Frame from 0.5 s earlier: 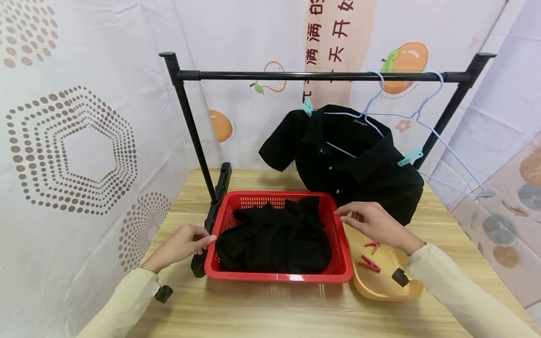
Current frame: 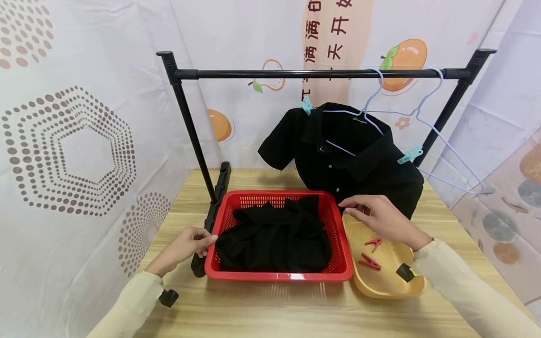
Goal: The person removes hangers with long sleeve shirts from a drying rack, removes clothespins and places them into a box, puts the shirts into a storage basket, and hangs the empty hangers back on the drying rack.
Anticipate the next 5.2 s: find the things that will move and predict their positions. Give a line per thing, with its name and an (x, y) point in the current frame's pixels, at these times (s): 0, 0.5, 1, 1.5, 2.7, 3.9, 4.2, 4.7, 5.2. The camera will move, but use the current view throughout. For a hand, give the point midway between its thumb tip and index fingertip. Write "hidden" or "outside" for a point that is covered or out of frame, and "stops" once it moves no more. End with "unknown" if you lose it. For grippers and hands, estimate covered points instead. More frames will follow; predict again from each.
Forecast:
black collared shirt: (347, 168) (347, 168) (347, 168) (347, 168) (346, 170) (340, 166) (326, 163) (301, 159) (293, 179)
light blue wire hanger: (362, 114) (362, 114) (362, 114) (362, 114) (357, 114) (341, 102) (326, 103) (303, 95) (294, 124)
teal clothespin: (411, 154) (411, 154) (411, 154) (411, 154) (411, 154) (411, 134) (396, 131) (373, 128) (364, 155)
teal clothespin: (306, 106) (306, 106) (306, 106) (306, 106) (302, 110) (281, 104) (267, 106) (235, 99) (224, 129)
right hand: (345, 211) (364, 194) (399, 175) (424, 174) (418, 172) (422, 149) (407, 146) (382, 145) (372, 172)

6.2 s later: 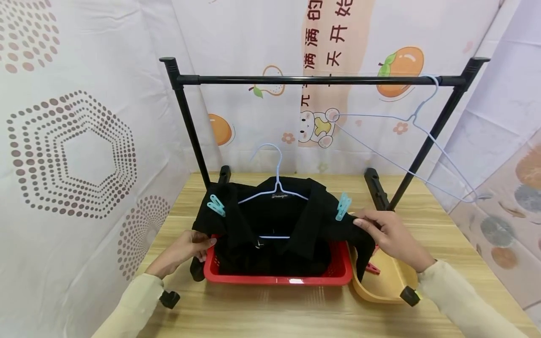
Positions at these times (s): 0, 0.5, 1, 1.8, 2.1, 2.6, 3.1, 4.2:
light blue wire hanger: (277, 191) (276, 205) (280, 209) (279, 212) (278, 214) (277, 214) (277, 218) (278, 220)
teal clothespin: (343, 207) (339, 220) (337, 226) (335, 229) (335, 229) (335, 229) (337, 232) (337, 236)
teal clothespin: (216, 206) (219, 221) (222, 223) (221, 226) (220, 231) stops
left hand: (209, 248) (205, 252) (201, 252) (201, 231) (213, 243) (211, 242) (210, 244) (208, 245)
right hand: (354, 226) (350, 237) (348, 244) (345, 246) (346, 246) (345, 245) (343, 236) (339, 233)

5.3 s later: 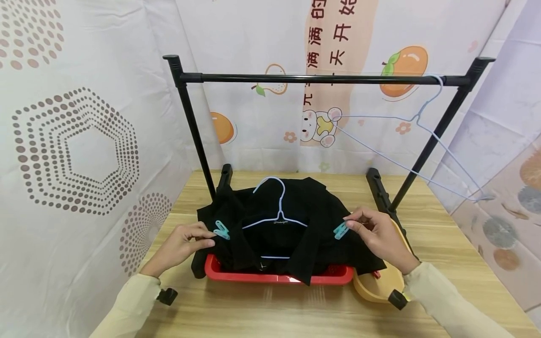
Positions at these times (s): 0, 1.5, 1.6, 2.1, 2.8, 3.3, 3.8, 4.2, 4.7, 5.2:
teal clothespin: (341, 230) (352, 221) (354, 221) (365, 223) (375, 226) (378, 232) (378, 236) (376, 240) (373, 241) (372, 238)
right hand: (348, 225) (356, 219) (358, 219) (369, 221) (377, 223) (377, 232) (376, 238) (375, 243) (374, 243) (374, 235)

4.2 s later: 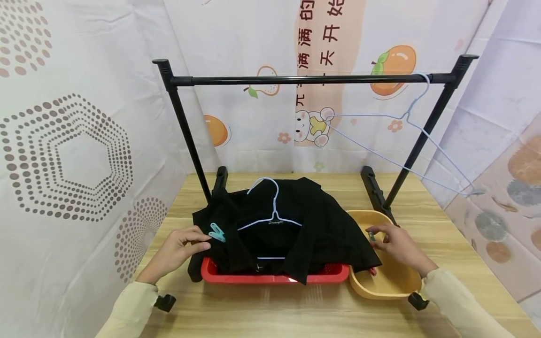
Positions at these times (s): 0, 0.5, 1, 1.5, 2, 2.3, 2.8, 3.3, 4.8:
right hand: (370, 240) (369, 240) (368, 232) (363, 226) (357, 224) (353, 222) (344, 223) (334, 225) (308, 230)

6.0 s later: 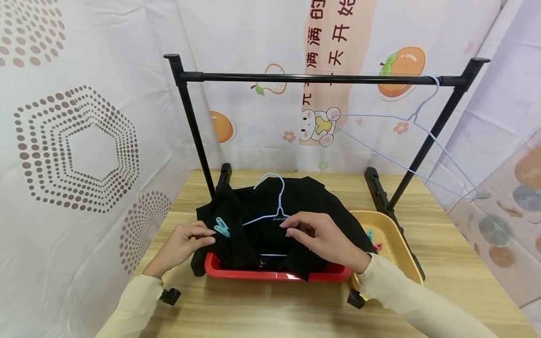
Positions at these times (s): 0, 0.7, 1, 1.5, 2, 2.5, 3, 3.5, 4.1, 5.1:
black collared shirt: (279, 235) (296, 204) (296, 203) (298, 207) (298, 208) (297, 228) (296, 228) (295, 229) stops
right hand: (284, 232) (261, 236) (253, 235) (245, 235) (236, 232) (221, 235) (215, 242) (213, 242) (211, 235) (216, 236)

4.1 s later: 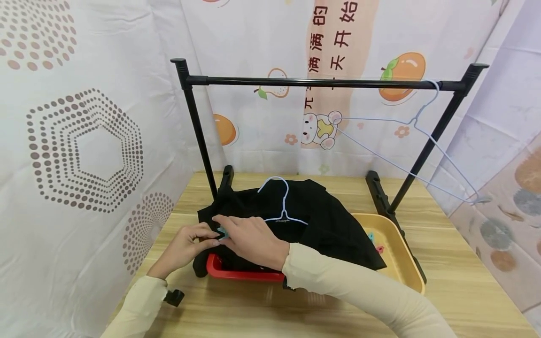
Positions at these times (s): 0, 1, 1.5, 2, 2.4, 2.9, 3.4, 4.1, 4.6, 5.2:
black collared shirt: (294, 232) (293, 231) (293, 231) (294, 231) (298, 230) (308, 228) (313, 223) (322, 219) (329, 218) (271, 240)
light blue wire hanger: (284, 216) (285, 215) (284, 215) (284, 215) (284, 215) (285, 211) (284, 201) (285, 195) (283, 213) (274, 217)
teal clothespin: (223, 233) (220, 233) (223, 227) (225, 227) (231, 226) (240, 224) (249, 220) (264, 218) (270, 216) (282, 214)
right hand: (214, 235) (219, 237) (215, 230) (218, 229) (224, 227) (233, 224) (243, 220) (259, 217) (267, 215) (280, 213)

